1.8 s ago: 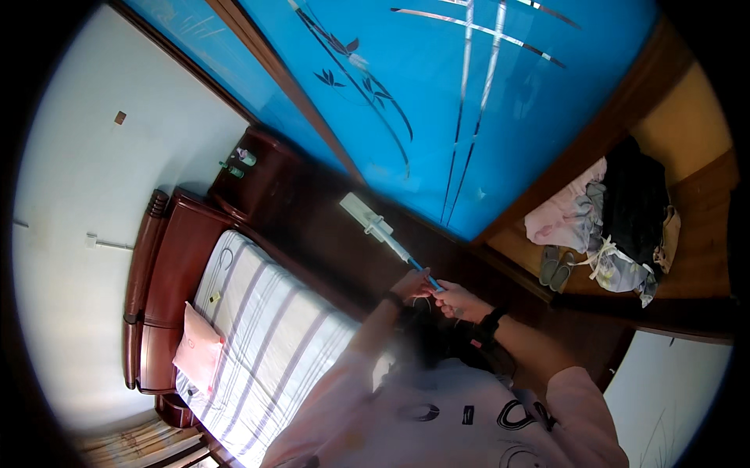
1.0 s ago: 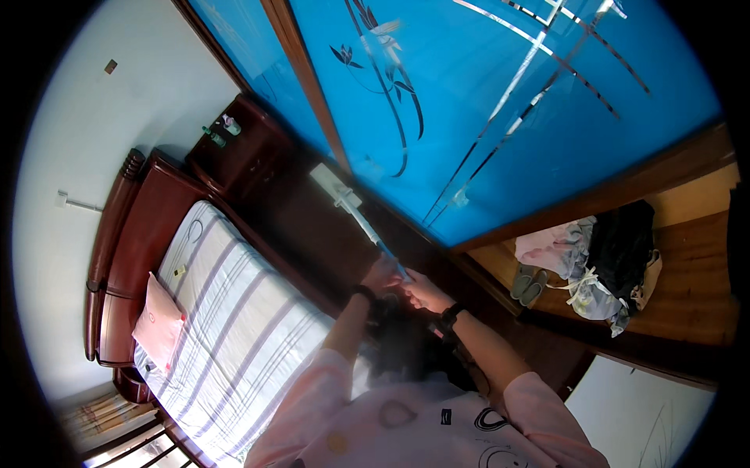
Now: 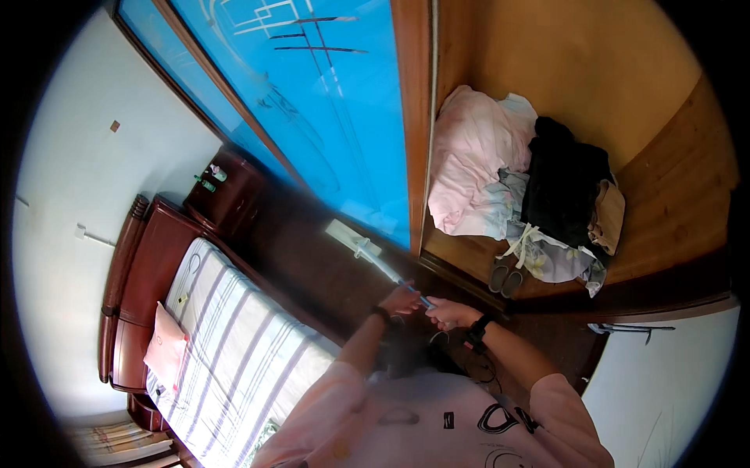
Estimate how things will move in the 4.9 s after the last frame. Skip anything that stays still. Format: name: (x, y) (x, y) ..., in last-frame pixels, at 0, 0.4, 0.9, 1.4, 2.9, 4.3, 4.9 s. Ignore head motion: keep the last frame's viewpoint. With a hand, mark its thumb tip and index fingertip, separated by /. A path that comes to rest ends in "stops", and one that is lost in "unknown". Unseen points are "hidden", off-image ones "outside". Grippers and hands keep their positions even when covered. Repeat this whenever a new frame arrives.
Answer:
flat mop with white and blue handle: (383, 267) (354, 256) (389, 278) (431, 307) (365, 274) (466, 309) (368, 302)
left hand: (416, 292)/(420, 293) (391, 287)/(392, 286) (422, 311)/(423, 305) (459, 318)/(463, 327) (410, 311)/(398, 294) (503, 312)/(504, 304) (422, 304)/(421, 291)
right hand: (428, 314)/(424, 302) (390, 300)/(385, 295) (433, 322)/(425, 311) (480, 345)/(470, 336) (401, 324)/(397, 317) (530, 327)/(524, 316) (429, 316)/(427, 307)

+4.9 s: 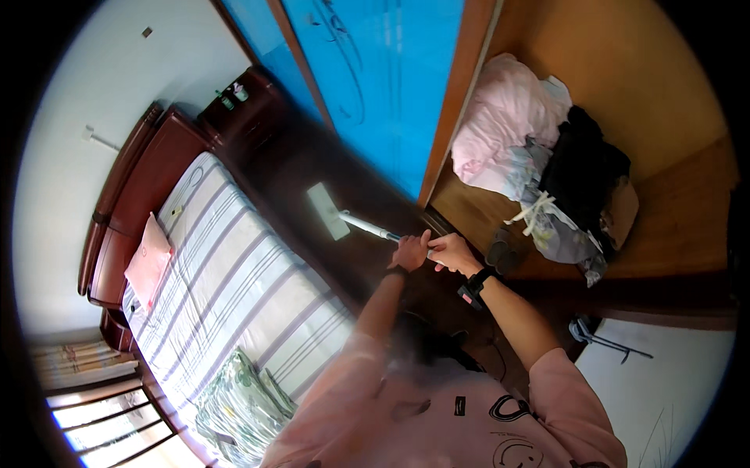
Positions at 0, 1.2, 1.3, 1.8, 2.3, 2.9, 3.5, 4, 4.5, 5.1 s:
flat mop with white and blue handle: (373, 229) (387, 290) (395, 299) (400, 307) (378, 285) (310, 252) (323, 262) (358, 293) (365, 294) (309, 254)
left hand: (425, 246)/(427, 233) (436, 300)/(433, 302) (445, 304)/(441, 306) (446, 308)/(441, 310) (426, 303)/(422, 303) (349, 275)/(350, 272) (358, 283)/(359, 278) (385, 302)/(391, 307) (398, 313)/(391, 306) (348, 270)/(350, 272)
right hand: (433, 255)/(432, 247) (455, 319)/(457, 327) (466, 324)/(468, 331) (468, 330)/(470, 333) (443, 315)/(447, 318) (347, 282)/(348, 288) (359, 298)/(358, 298) (400, 328)/(400, 332) (405, 332)/(398, 331) (352, 301)/(339, 284)

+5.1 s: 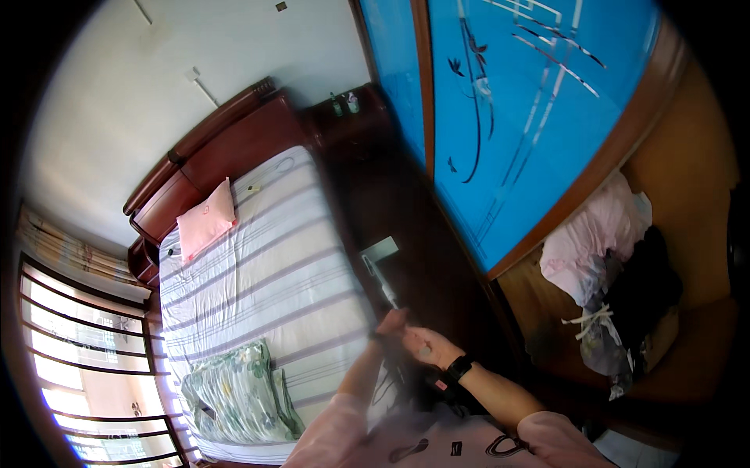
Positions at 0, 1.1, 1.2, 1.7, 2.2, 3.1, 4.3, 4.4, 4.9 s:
flat mop with white and blue handle: (387, 290) (366, 196) (368, 185) (368, 162) (360, 174) (388, 277) (467, 415) (464, 428) (481, 456)
left hand: (413, 316)/(413, 319) (384, 220)/(386, 218) (384, 207)/(386, 208) (371, 191)/(376, 194) (362, 236)/(363, 239) (408, 319)/(416, 307) (473, 430)/(471, 423) (475, 437)/(473, 428) (491, 467)/(490, 461)
right hand: (416, 350)/(410, 330) (389, 233)/(385, 223) (389, 221)/(386, 215) (378, 190)/(376, 189) (376, 204)/(379, 204) (414, 325)/(410, 328) (491, 455)/(486, 447) (492, 457)/(483, 457) outside

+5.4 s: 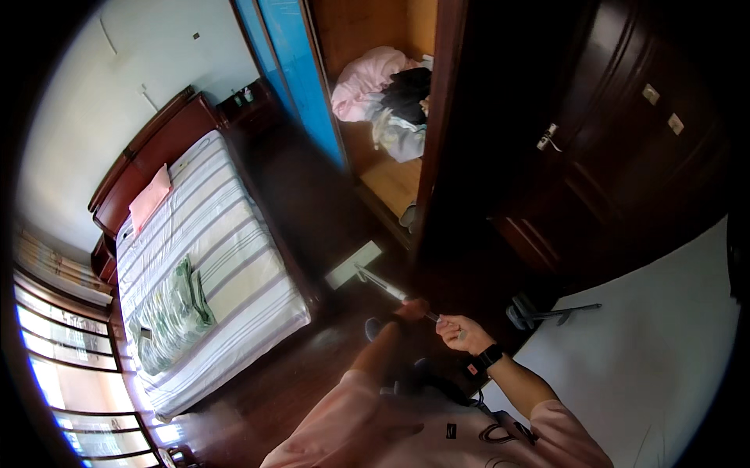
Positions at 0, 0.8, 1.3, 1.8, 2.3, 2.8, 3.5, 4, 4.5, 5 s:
flat mop with white and blue handle: (393, 290) (387, 266) (364, 230) (335, 187) (326, 160) (303, 139) (302, 134) (313, 160) (322, 172) (309, 160)
left hand: (422, 311)/(422, 309) (419, 294)/(420, 294) (395, 257)/(395, 261) (358, 216)/(360, 211) (343, 186)/(348, 185) (315, 161)/(322, 162) (309, 158)/(314, 156) (322, 188)/(323, 187) (335, 196)/(337, 197) (322, 184)/(325, 182)
right hand: (442, 313)/(445, 318) (431, 294)/(433, 299) (395, 247)/(399, 255) (350, 194)/(355, 199) (336, 174)/(344, 176) (307, 146)/(312, 148) (303, 142)/(306, 146) (316, 171)/(318, 173) (327, 190)/(328, 190) (314, 177)/(315, 176)

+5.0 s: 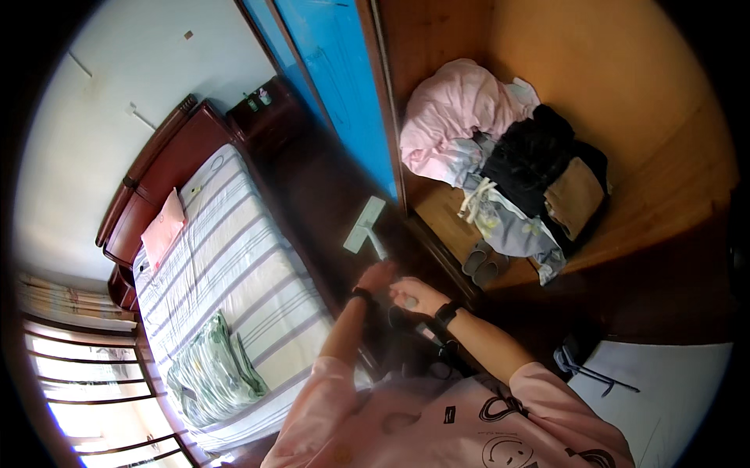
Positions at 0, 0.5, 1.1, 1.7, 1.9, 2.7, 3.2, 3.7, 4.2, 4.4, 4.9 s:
flat mop with white and blue handle: (379, 248) (345, 211) (364, 210) (425, 276) (443, 294) (425, 341) (442, 371) (479, 415) (479, 417) (479, 403) (462, 371)
left hand: (394, 274)/(396, 268) (365, 249)/(365, 241) (384, 262)/(387, 257) (442, 318)/(446, 315) (456, 334)/(463, 327) (450, 377)/(453, 371) (469, 400)/(465, 397) (495, 430)/(493, 426) (495, 436)/(492, 435) (485, 422)/(480, 422) (463, 415)/(464, 405)
right hand: (396, 291)/(396, 289) (357, 257)/(357, 251) (385, 255)/(386, 248) (458, 325)/(455, 316) (481, 342)/(478, 335) (464, 397)/(462, 395) (477, 425)/(475, 424) (507, 455)/(502, 454) (495, 446)/(493, 446) (485, 440)/(484, 439) (466, 428)/(469, 417)

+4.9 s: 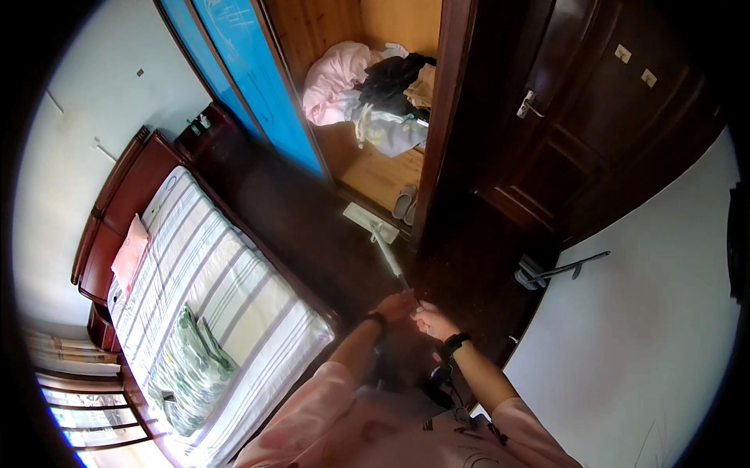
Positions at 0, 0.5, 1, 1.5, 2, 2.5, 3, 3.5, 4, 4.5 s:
flat mop with white and blue handle: (390, 259) (418, 285) (421, 291) (380, 260) (393, 262) (417, 293) (387, 283) (318, 268) (345, 288) (410, 326)
left hand: (414, 315)/(412, 305) (447, 317)/(449, 316) (454, 322)/(452, 320) (417, 295)/(415, 296) (434, 292)/(433, 290) (468, 306)/(461, 300) (434, 304)/(434, 295) (360, 288)/(361, 287) (395, 310)/(397, 304) (453, 341)/(456, 331)
right hand: (415, 317)/(414, 306) (461, 339)/(460, 327) (460, 340)/(458, 326) (418, 317)/(417, 296) (437, 316)/(431, 296) (485, 324)/(468, 308) (447, 316)/(438, 298) (369, 305)/(359, 283) (414, 323)/(398, 303) (483, 358)/(471, 338)

